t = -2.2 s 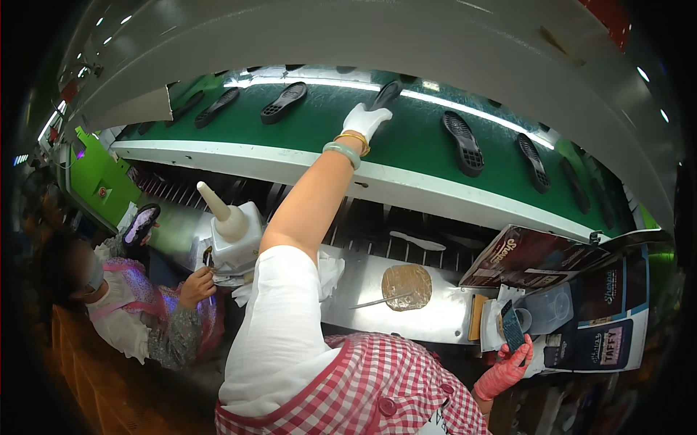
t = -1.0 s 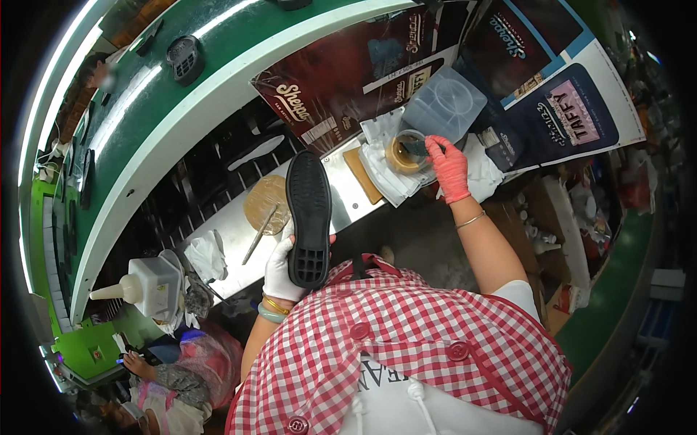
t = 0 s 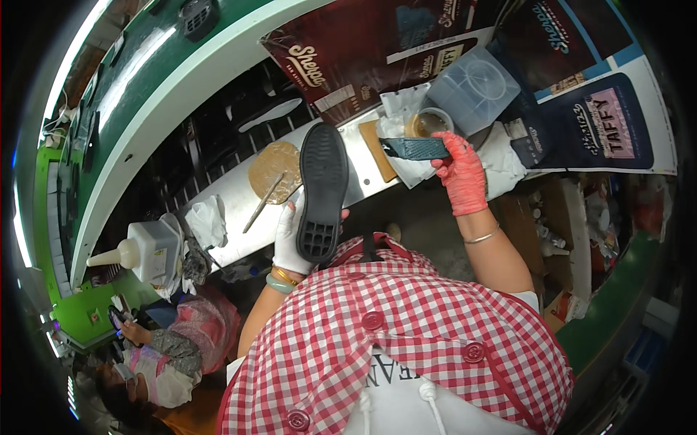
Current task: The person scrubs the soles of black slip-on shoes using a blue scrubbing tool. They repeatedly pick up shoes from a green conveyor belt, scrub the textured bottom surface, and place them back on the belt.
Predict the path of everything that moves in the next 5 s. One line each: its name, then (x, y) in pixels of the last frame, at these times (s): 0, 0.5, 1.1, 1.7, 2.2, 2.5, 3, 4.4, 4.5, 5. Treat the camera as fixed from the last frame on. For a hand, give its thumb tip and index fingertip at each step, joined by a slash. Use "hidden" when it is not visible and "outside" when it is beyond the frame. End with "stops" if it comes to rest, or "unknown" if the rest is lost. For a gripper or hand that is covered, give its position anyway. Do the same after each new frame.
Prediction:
black shoe sole: (323, 191) (323, 190) (308, 167) (314, 178) (334, 208) (337, 229) (349, 230) (308, 202) (303, 201) (260, 161)
blue scrubbing brush: (417, 148) (353, 167) (337, 204) (330, 231) (312, 238) (297, 240) (312, 238) (441, 141) (438, 145) (296, 195)
left hand: (287, 202)/(323, 190) (271, 202)/(320, 182) (261, 184)/(309, 160) (266, 189)/(312, 166) (281, 185)/(335, 183) (301, 186)/(338, 192) (298, 174)/(347, 197) (337, 198)/(322, 165) (333, 190)/(314, 157) (235, 117)/(253, 92)
right hand: (449, 136)/(438, 137) (379, 142)/(364, 148) (357, 180)/(348, 183) (346, 207)/(339, 211) (305, 206)/(311, 213) (282, 224)/(289, 224) (306, 214)/(312, 214) (457, 136)/(454, 136) (460, 137)/(453, 137) (344, 164)/(315, 160)

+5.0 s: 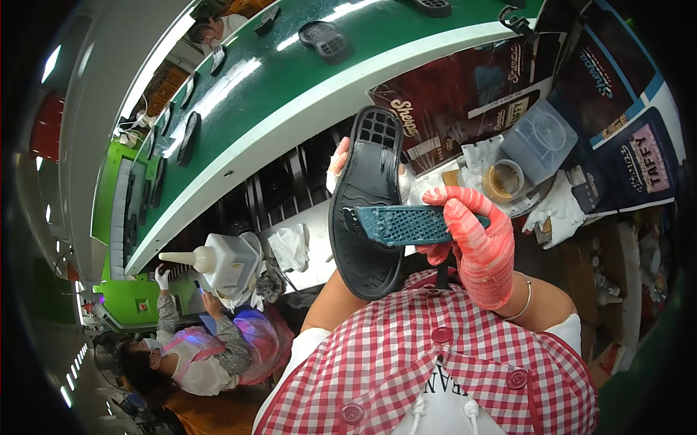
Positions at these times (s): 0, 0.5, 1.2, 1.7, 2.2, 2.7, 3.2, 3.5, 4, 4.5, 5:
black shoe sole: (368, 198) (367, 203) (381, 226) (379, 217) (381, 209) (387, 213) (408, 233) (410, 241) (413, 253) (423, 257) (429, 256)
blue scrubbing brush: (412, 225) (408, 233) (438, 194) (424, 237) (413, 245) (403, 255) (400, 247) (399, 243) (407, 235) (423, 235) (447, 241)
left hand: (351, 158)/(364, 138) (375, 169)/(330, 150) (345, 185)/(372, 167) (347, 175)/(366, 152) (353, 157)/(380, 150) (395, 187)/(399, 163) (423, 231)/(429, 220) (452, 266)/(446, 242) (453, 287)/(447, 234) (455, 295)/(456, 237) (454, 293)/(463, 242)
right hand: (450, 204)/(427, 200) (447, 220)/(429, 209) (483, 177)/(461, 170) (462, 215)/(441, 214) (448, 221)/(427, 223) (430, 231)/(414, 234) (422, 228)/(410, 225) (416, 219)/(406, 221) (416, 202)/(410, 212) (427, 205)/(424, 214) (452, 207)/(450, 218)

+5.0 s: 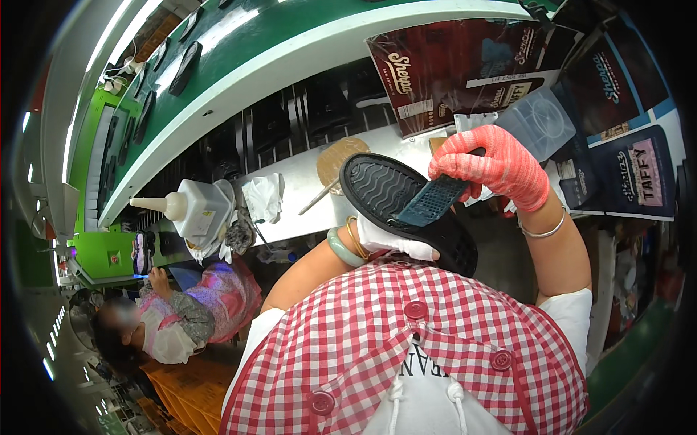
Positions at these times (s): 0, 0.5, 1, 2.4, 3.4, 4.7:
black shoe sole: (412, 212) (378, 168) (380, 177) (380, 162) (276, 9) (276, 9)
black shoe sole: (185, 69) (185, 69) (185, 69) (185, 69) (185, 69) (305, 115)
blue scrubbing brush: (435, 198) (439, 150) (418, 155) (443, 157) (448, 131) (508, 171)
left hand: (433, 258)/(448, 205) (350, 178)/(385, 183) (351, 198)/(386, 198) (364, 189)/(368, 158) (243, 45)/(265, 30) (280, 148)/(296, 124)
right hand: (445, 161)/(440, 174) (476, 132)/(458, 132) (448, 138)/(434, 138) (485, 165)/(471, 152) (503, 151)/(491, 136) (525, 171)/(521, 172)

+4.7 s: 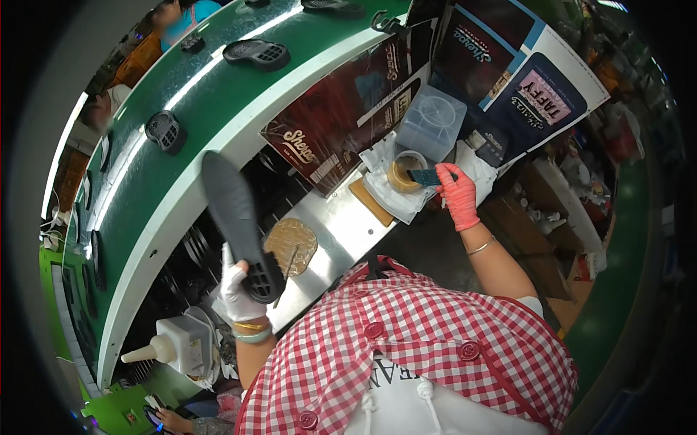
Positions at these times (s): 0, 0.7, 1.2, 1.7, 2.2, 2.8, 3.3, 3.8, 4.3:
black shoe sole: (240, 223) (326, 242) (325, 238) (332, 229) (324, 216) (352, 229) (372, 256) (379, 262) (335, 240)
blue scrubbing brush: (427, 176) (419, 172) (387, 198) (356, 217) (358, 244) (366, 260) (353, 268) (369, 267) (407, 190)
left hand: (234, 261)/(235, 234) (304, 257)/(326, 244) (291, 256)/(327, 239) (287, 254)/(330, 229) (283, 239)/(318, 211) (301, 234)/(349, 217) (325, 230)/(364, 226) (322, 231)/(366, 242) (327, 253)/(335, 231)
right hand: (441, 168)/(439, 170) (426, 163)/(425, 164) (410, 173)/(398, 178) (373, 192)/(362, 198) (371, 221)/(361, 226) (370, 233)/(365, 241) (342, 251)/(343, 251) (369, 247)/(367, 249) (425, 169)/(419, 169)

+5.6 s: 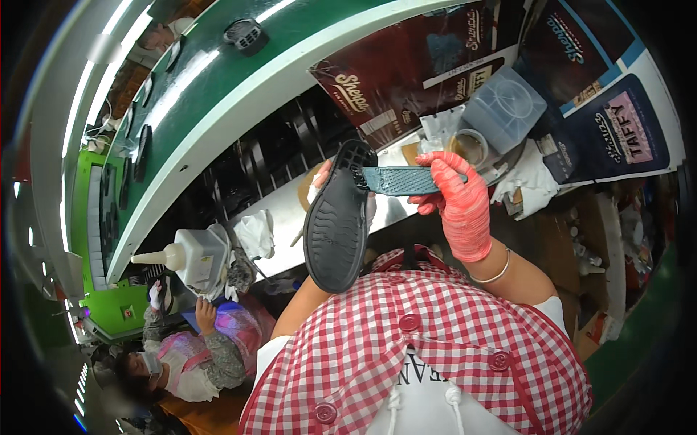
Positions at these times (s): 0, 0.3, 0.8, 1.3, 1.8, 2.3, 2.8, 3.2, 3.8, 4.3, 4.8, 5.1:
black shoe sole: (340, 212) (344, 217) (351, 212) (354, 206) (373, 208) (388, 216) (390, 226) (388, 229) (373, 198) (347, 190) (354, 199) (357, 197)
blue scrubbing brush: (404, 181) (383, 188) (372, 209) (367, 223) (363, 230) (361, 215) (358, 211) (366, 214) (396, 167) (376, 155) (376, 167) (377, 178)
left hand: (369, 191)/(336, 165) (371, 192)/(331, 164) (325, 165)/(361, 174) (340, 160)/(371, 175) (353, 192)/(373, 197) (419, 243)/(404, 222) (413, 260)/(403, 212) (407, 262)/(406, 204) (378, 210)/(387, 193) (307, 211)/(360, 206) (307, 216)/(359, 208) (306, 209)/(362, 210)
right hand: (443, 160)/(427, 160) (414, 170)/(397, 171) (399, 186)/(382, 191) (390, 194)/(374, 202) (375, 202)/(363, 211) (361, 184)/(358, 195) (354, 183)/(350, 193) (364, 186)/(359, 194) (410, 124)/(402, 143) (401, 139)/(388, 136) (392, 143)/(380, 149) (390, 155)/(381, 161)

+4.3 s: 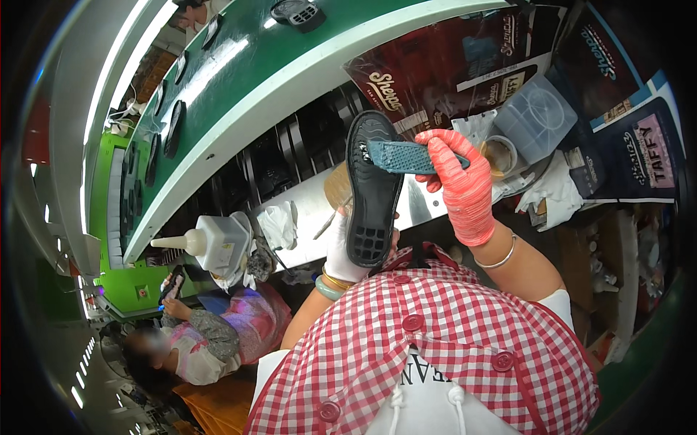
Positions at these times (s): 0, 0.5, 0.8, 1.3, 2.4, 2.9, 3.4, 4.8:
black shoe sole: (374, 188) (380, 197) (383, 196) (380, 178) (388, 159) (234, 64) stops
blue scrubbing brush: (407, 158) (407, 170) (407, 181) (401, 210) (453, 122) (440, 140) (493, 177) (512, 165)
left hand: (334, 208)/(387, 206) (334, 213)/(386, 209) (334, 206)/(389, 211) (335, 195)/(389, 193) (343, 211)/(364, 184) (223, 116)/(244, 99) (352, 206)/(369, 202) (369, 219)/(383, 216)
right hand: (435, 144)/(422, 140) (426, 148)/(413, 152) (423, 160)/(413, 165) (414, 194)/(405, 194) (504, 158)/(485, 126) (468, 173)/(464, 142) (516, 176)/(513, 174) (510, 199)/(510, 200)

